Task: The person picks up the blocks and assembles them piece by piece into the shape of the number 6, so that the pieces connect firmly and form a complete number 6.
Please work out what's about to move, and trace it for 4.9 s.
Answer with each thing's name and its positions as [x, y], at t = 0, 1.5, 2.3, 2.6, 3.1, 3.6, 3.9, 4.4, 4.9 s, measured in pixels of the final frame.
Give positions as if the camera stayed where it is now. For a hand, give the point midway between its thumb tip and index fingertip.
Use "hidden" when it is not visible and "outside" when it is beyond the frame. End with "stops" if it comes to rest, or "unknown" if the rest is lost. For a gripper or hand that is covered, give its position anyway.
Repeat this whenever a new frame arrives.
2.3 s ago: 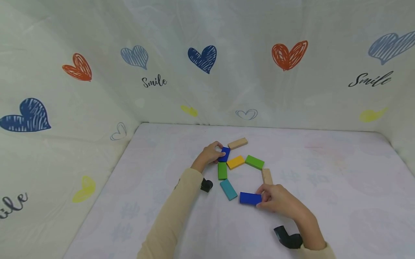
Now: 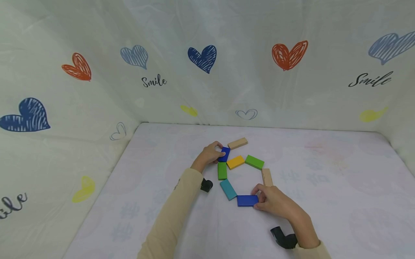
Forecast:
right hand: [253, 204] [269, 179] [269, 180] [270, 182] [268, 184] [265, 185] [265, 185] [268, 181] [271, 170]

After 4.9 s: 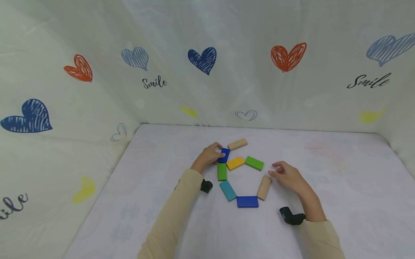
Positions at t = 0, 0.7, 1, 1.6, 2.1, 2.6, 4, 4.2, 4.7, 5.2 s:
left hand: [221, 152] [222, 152] [222, 152] [222, 152] [222, 152] [222, 152] [221, 151] [220, 149] [233, 156] [234, 163]
right hand: [271, 170] [259, 162] [259, 164] [260, 165] [262, 167] stops

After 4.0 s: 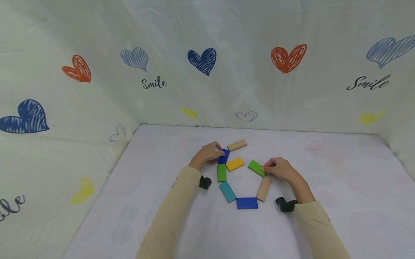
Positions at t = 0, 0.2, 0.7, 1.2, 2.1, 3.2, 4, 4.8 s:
left hand: [220, 152] [219, 150] [232, 157] [234, 165] [234, 165] [233, 165] [218, 152] [217, 158]
right hand: [264, 171] [264, 171] [264, 171] [264, 171] [260, 171] [259, 170] [264, 165] [273, 184]

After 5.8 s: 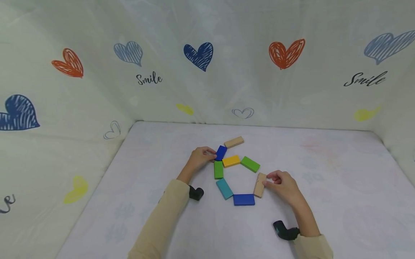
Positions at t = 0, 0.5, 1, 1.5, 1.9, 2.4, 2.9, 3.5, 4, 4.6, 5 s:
right hand: [266, 182] [264, 182] [263, 182] [264, 181] [266, 181] [258, 189] [248, 202] [248, 203] [248, 203] [250, 194] [257, 189]

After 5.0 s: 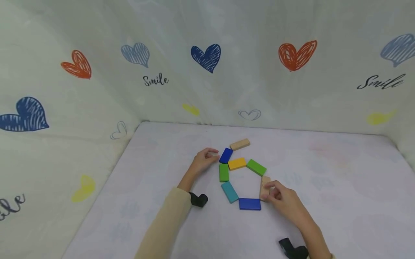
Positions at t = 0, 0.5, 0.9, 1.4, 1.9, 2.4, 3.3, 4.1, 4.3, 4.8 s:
left hand: [217, 155] [216, 165] [221, 180] [223, 190] [225, 195] stops
right hand: [263, 194] [268, 194] [263, 185] [245, 163] [237, 162] [237, 163] [238, 162] [256, 168] stops

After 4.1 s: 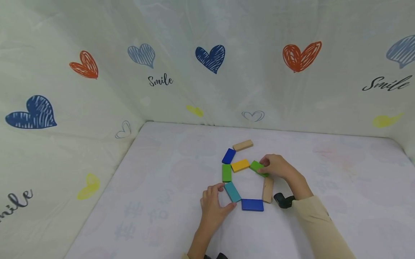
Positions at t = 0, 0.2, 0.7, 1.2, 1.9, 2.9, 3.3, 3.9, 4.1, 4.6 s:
left hand: [228, 196] [228, 196] [228, 196] [228, 196] [228, 196] [228, 196] [229, 196] [229, 195] [228, 195] [219, 171]
right hand: [259, 170] [259, 170] [260, 170] [261, 168] [270, 179] [269, 192] [269, 191] [269, 192] [269, 192] [273, 190]

